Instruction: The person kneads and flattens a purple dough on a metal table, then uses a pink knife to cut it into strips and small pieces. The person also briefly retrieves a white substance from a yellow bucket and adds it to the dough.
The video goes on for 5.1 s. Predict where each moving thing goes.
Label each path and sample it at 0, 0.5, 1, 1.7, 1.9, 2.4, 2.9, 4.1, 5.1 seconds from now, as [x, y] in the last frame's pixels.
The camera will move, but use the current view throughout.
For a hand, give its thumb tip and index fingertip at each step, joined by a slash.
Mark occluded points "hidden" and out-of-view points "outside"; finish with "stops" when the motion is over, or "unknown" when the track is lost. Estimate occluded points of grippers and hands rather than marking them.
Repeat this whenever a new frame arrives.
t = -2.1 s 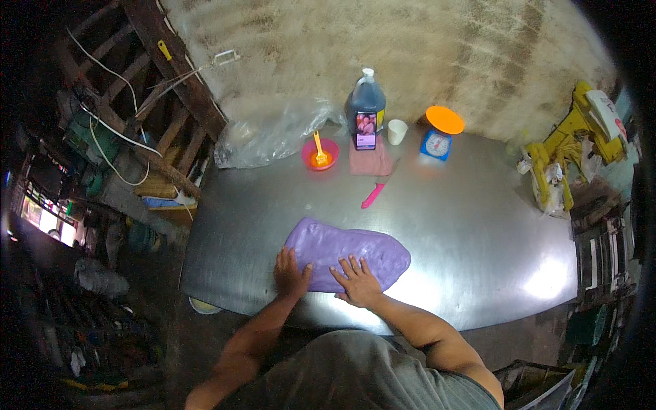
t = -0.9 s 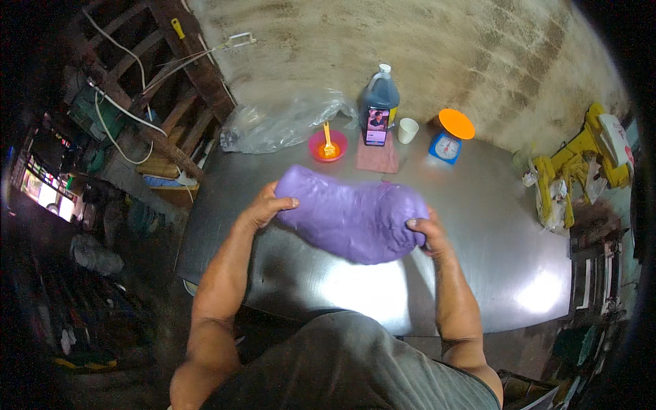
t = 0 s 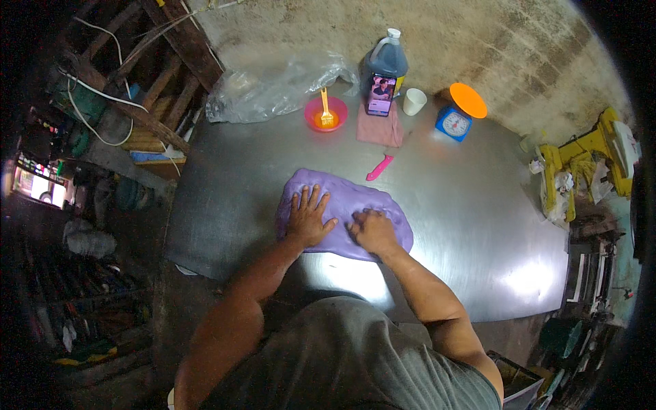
purple dough slab: [343, 215] [345, 215] [341, 217] [346, 216] [345, 216] [344, 215] [328, 223] stops
pink-handled knife: [386, 160] [386, 160] [393, 161] [430, 214] [443, 243] [420, 285] [318, 283] hidden [239, 374]
beige rag: hidden hidden hidden hidden hidden hidden outside [263, 407] [263, 403]
left hand: [334, 221]/[326, 193] [312, 212]/[300, 193] [319, 222]/[301, 201] [319, 216]/[300, 193] unknown
right hand: [350, 227]/[357, 206] [334, 214]/[340, 190] [382, 167]/[389, 162] [431, 232]/[435, 232] [437, 257]/[439, 256] [414, 301]/[415, 297] [340, 291]/[336, 284] [282, 352]/[273, 354] [272, 349]/[258, 355]

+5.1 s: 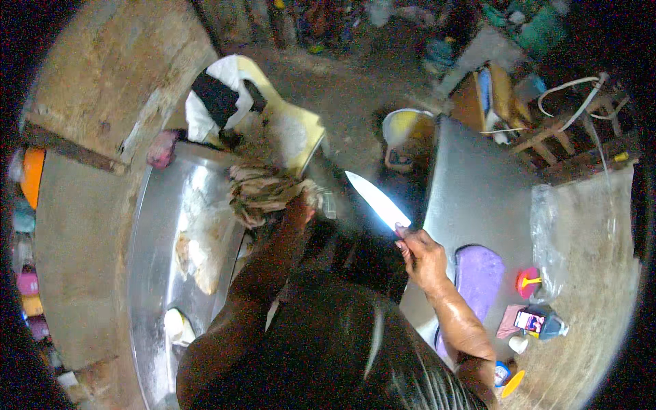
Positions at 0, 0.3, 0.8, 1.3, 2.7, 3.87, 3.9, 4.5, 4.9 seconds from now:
purple dough slab: [477, 282] [477, 282] [477, 282] [477, 282] [474, 291] [464, 291] [464, 292] [469, 290] [470, 293]
pink-handled knife: [383, 207] [418, 222] [458, 290] [448, 307] [468, 335] [428, 365] [427, 365] [438, 361] [434, 365]
left hand: [303, 184]/[311, 182] [314, 201]/[322, 204] [429, 252]/[428, 250] [447, 292]/[444, 285] [484, 261]/[482, 251] [493, 270]/[499, 260] [493, 267]/[501, 257] [455, 311]/[472, 297] [438, 323]/[457, 311]
right hand: [403, 246]/[398, 231] [424, 259]/[429, 245] [452, 310]/[454, 300] [439, 324]/[439, 319] [456, 340]/[467, 337] [414, 366]/[423, 366] [413, 366]/[422, 366] [426, 363]/[435, 362] [427, 368]/[433, 364]

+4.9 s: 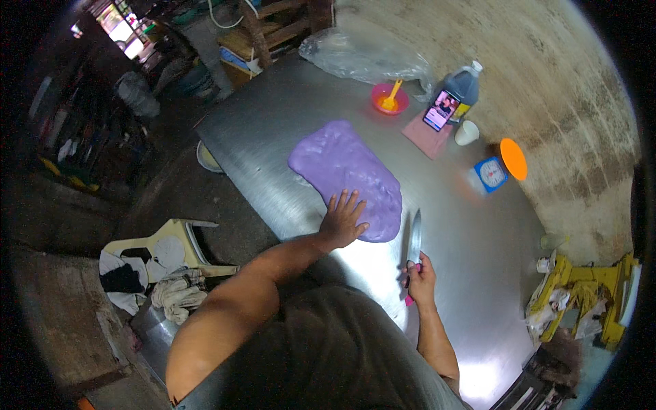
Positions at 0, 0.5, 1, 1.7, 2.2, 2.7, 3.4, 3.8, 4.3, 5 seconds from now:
purple dough slab: [348, 176] [349, 166] [342, 161] [348, 176] [346, 178] [342, 155] [348, 167] [349, 177] [337, 167] [346, 167]
pink-handled knife: [414, 251] [308, 167] [301, 157] [347, 205] [370, 227] [324, 159] [347, 184] [417, 277] [324, 136] [367, 186]
left hand: [366, 224]/[364, 198] [308, 175]/[296, 162] [312, 176]/[303, 163] [306, 170]/[298, 162] [309, 168]/[296, 155] [318, 165]/[308, 150] [312, 162]/[305, 153] stops
right hand: [408, 261]/[413, 250] [333, 189]/[322, 169] [321, 179]/[312, 158] [370, 226]/[353, 203] [394, 259]/[384, 229] [339, 177]/[327, 155] [365, 209]/[351, 185] [435, 306]/[426, 279] [345, 165]/[334, 141] [387, 213]/[373, 188]

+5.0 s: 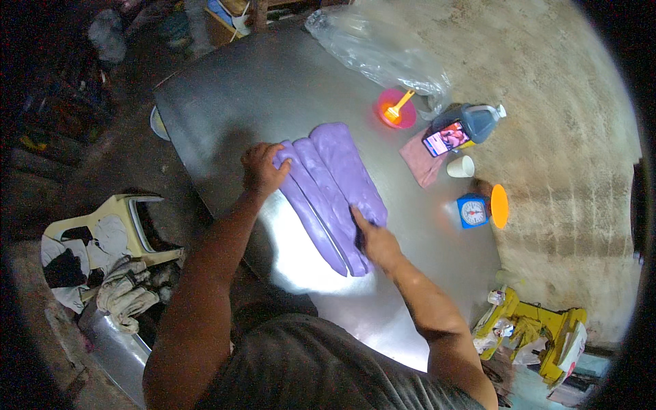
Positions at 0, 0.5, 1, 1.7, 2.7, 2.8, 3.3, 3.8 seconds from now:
purple dough slab: [338, 190] [342, 196] [358, 182] stops
pink-handled knife: [350, 206] [400, 262] [368, 192] stops
purple dough strip: hidden hidden [338, 200] [338, 200] [356, 231] [387, 249] [418, 265] [310, 260]
purple dough strip: [311, 220] [312, 221] [310, 221] [310, 227] [320, 230] stops
left hand: [288, 162]/[282, 148] [289, 160]/[278, 141] [282, 185]/[273, 172] [272, 196]/[266, 181] [351, 220]/[348, 202] [393, 265]/[391, 242] [480, 337]/[488, 283] [277, 220]/[277, 199]
right hand: [365, 238]/[355, 208] [407, 296]/[409, 270] [368, 259]/[385, 244] [381, 284]/[398, 281] [378, 283]/[397, 281] [375, 283]/[397, 281] [371, 256]/[374, 248] [345, 306]/[360, 296]

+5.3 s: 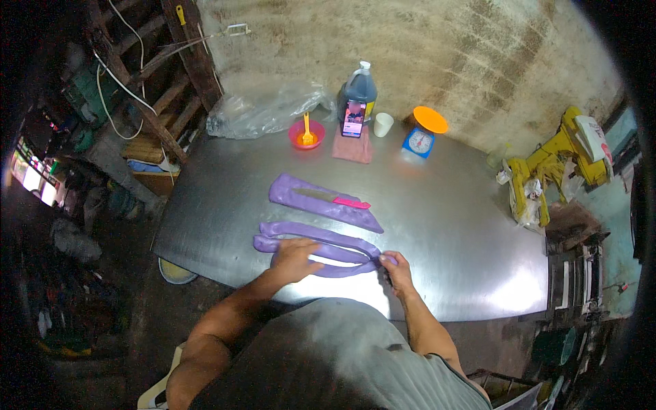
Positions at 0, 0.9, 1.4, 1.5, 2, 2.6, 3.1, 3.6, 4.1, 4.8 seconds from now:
purple dough strip: [343, 271] [295, 264] [292, 263] [294, 263] [291, 264] [296, 263] [299, 261] [296, 265] [305, 268] [291, 269]
small purple dough piece: hidden hidden hidden hidden [411, 204] [392, 188] stops
small purple dough piece: hidden hidden hidden hidden hidden [383, 249] [403, 215] [407, 193] stops
small purple dough piece: hidden hidden hidden hidden hidden hidden hidden hidden [411, 218] [396, 204]
left hand: [321, 270]/[320, 248] [378, 256]/[376, 261] [379, 259]/[378, 259] [384, 259]/[381, 264] [363, 261]/[365, 249] [380, 259]/[383, 233] [376, 268]/[378, 259] [372, 271]/[379, 245] [389, 265]/[383, 267] [378, 262]/[382, 256]
right hand: [380, 261]/[382, 257] [383, 240]/[383, 240] [379, 242]/[384, 241] [384, 244]/[386, 244] [401, 206]/[409, 198] [374, 249]/[375, 249] [389, 215]/[399, 209] [361, 268]/[363, 271] [397, 216]/[405, 211] [376, 251]/[381, 248]

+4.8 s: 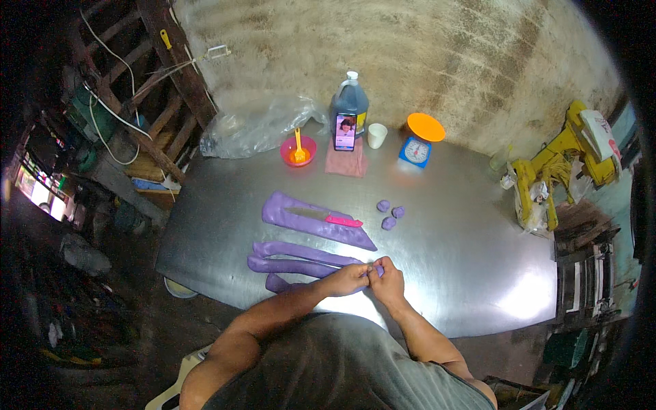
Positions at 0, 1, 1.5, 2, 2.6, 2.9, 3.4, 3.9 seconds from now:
small purple dough piece: [378, 270] [391, 240] stops
small purple dough piece: hidden [375, 267] [401, 222] [402, 229] stops
small purple dough piece: hidden hidden hidden [376, 268] [401, 220] stops
small purple dough piece: hidden hidden hidden hidden hidden [371, 270] [399, 224] [398, 230]
left hand: [373, 281]/[378, 275] [369, 282]/[372, 273] [355, 289]/[366, 271] [370, 281]/[370, 280] [356, 289]/[359, 256] [366, 281]/[365, 280] [350, 284]/[360, 268] [367, 285]/[363, 285]
right hand: [372, 269]/[377, 266] [368, 267]/[372, 265] [392, 230]/[404, 223] [369, 266]/[375, 263] [358, 271]/[365, 266] [363, 268]/[368, 265] [386, 238]/[398, 221] [366, 268]/[372, 264]

